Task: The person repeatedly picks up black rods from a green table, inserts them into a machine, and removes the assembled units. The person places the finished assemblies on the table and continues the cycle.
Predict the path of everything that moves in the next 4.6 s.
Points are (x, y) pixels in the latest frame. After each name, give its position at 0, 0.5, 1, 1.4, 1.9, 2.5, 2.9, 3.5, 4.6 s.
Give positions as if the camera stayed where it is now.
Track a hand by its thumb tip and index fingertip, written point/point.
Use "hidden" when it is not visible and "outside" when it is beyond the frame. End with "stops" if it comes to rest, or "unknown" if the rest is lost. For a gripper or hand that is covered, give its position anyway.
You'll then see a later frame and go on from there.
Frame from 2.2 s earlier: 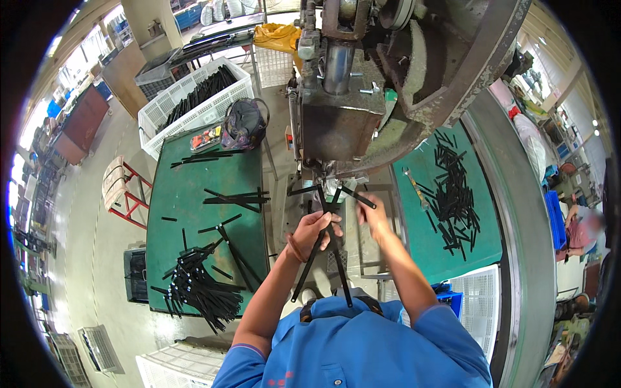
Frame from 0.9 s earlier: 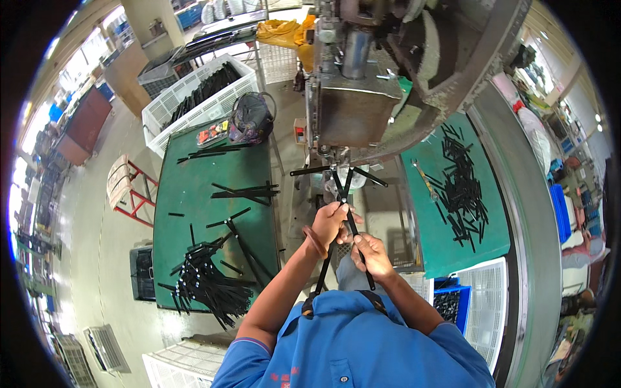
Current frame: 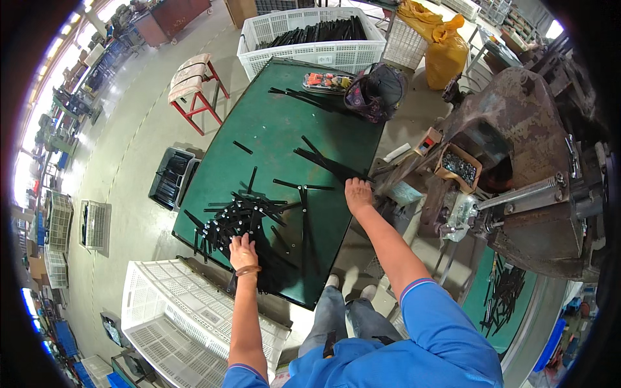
pair of long black crossed rods: (332, 165) (330, 167) (332, 170) (329, 168) (334, 236) (436, 259) (439, 259) (434, 259) (431, 253)
left hand: (252, 242)/(246, 234) (257, 240)/(251, 232) (320, 229)/(312, 221) (323, 273)/(320, 266) (329, 226)/(334, 223) (428, 249)/(430, 250) (438, 238)/(441, 239) (433, 243)/(434, 244) (423, 251)/(420, 256)
right hand: (352, 190)/(352, 184) (358, 182)/(357, 180) (355, 192)/(358, 189) (358, 187)/(357, 182) (348, 246)/(347, 243) (448, 202)/(452, 194) (461, 211)/(464, 205) (449, 218)/(446, 223) (449, 238)/(448, 239)

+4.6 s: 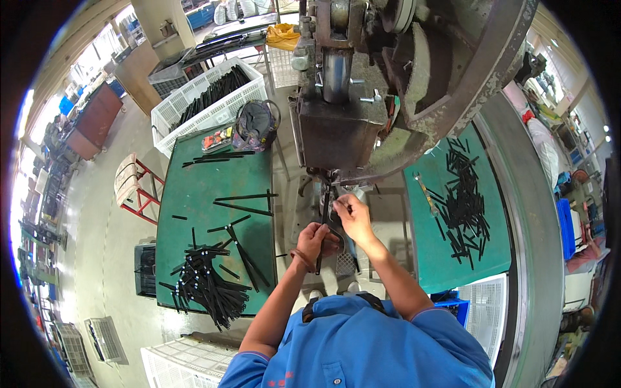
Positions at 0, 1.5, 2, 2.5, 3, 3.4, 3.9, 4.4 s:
pair of long black crossed rods: (323, 221) (319, 228) (319, 222) (319, 222) (313, 231) (310, 230) (315, 230) (322, 229)
short black link bar: hidden hidden hidden hidden hidden hidden (451, 234) (420, 209)
short black link bar: hidden hidden hidden hidden hidden hidden (454, 236) (422, 214)
left hand: (324, 224)/(327, 229) (322, 216)/(327, 218) (317, 212)/(322, 218) (318, 215)/(323, 220) (310, 221)/(314, 225) (308, 221)/(310, 225) (314, 221)/(315, 230) (318, 221)/(322, 227)
right hand: (336, 202)/(338, 203) (339, 236)/(342, 235) (344, 199)/(346, 199) (326, 186)/(329, 189) (435, 247)/(437, 245) (450, 240)/(450, 239) (446, 241)/(449, 238) (414, 212)/(413, 207)

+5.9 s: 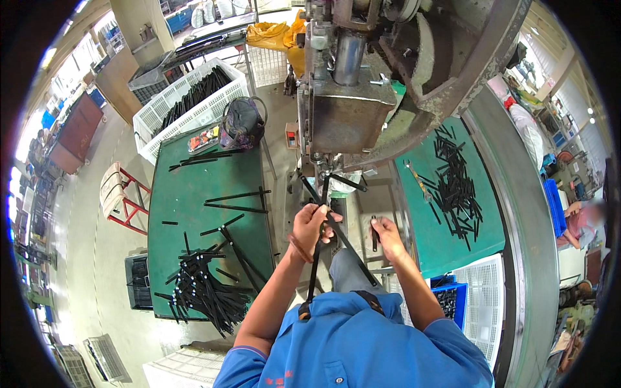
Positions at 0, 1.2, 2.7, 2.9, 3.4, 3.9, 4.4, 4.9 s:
pair of long black crossed rods: (322, 210) (302, 243) (338, 210) (339, 211) (331, 208) (210, 282) hidden hidden
pair of long black crossed rods: (236, 202) (236, 202) (236, 202) (236, 202) (236, 202) (236, 202) (244, 213) (256, 247)
short black link bar: (347, 181) (318, 208) (362, 187) (362, 188) (355, 181) hidden hidden hidden
short black link bar: (375, 235) (322, 196) (318, 197) (318, 199) (307, 196) hidden hidden hidden
left hand: (323, 208)/(326, 213) (301, 241)/(306, 243) (340, 208)/(343, 213) (341, 206)/(344, 212) (334, 208)/(335, 212) (217, 275)/(208, 275) (230, 265)/(217, 261) (264, 247)/(269, 247)
right hand: (372, 219)/(370, 227) (332, 164)/(335, 159) (357, 245)/(350, 250) (357, 244)/(350, 250) (349, 246)/(343, 249) (262, 220)/(257, 203) (254, 227)/(255, 223) (338, 251)/(338, 249)

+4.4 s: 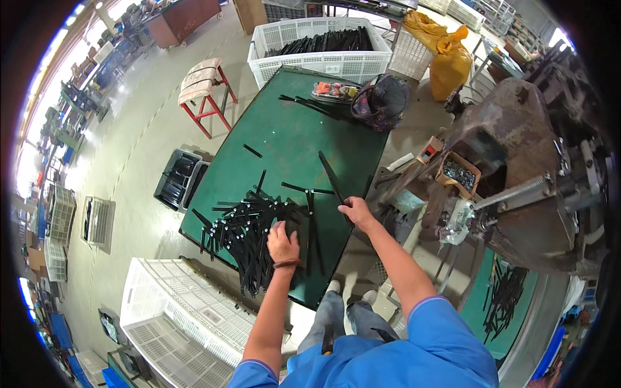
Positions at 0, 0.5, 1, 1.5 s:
pair of long black crossed rods: (338, 190) (343, 240) (416, 285) (426, 262)
left hand: (295, 233)/(285, 222) (351, 245)/(354, 246) (393, 301)/(393, 302) (428, 261)/(426, 268)
right hand: (339, 210)/(342, 206) (408, 285)/(407, 283) (451, 250)/(445, 251) (448, 207)/(450, 202)

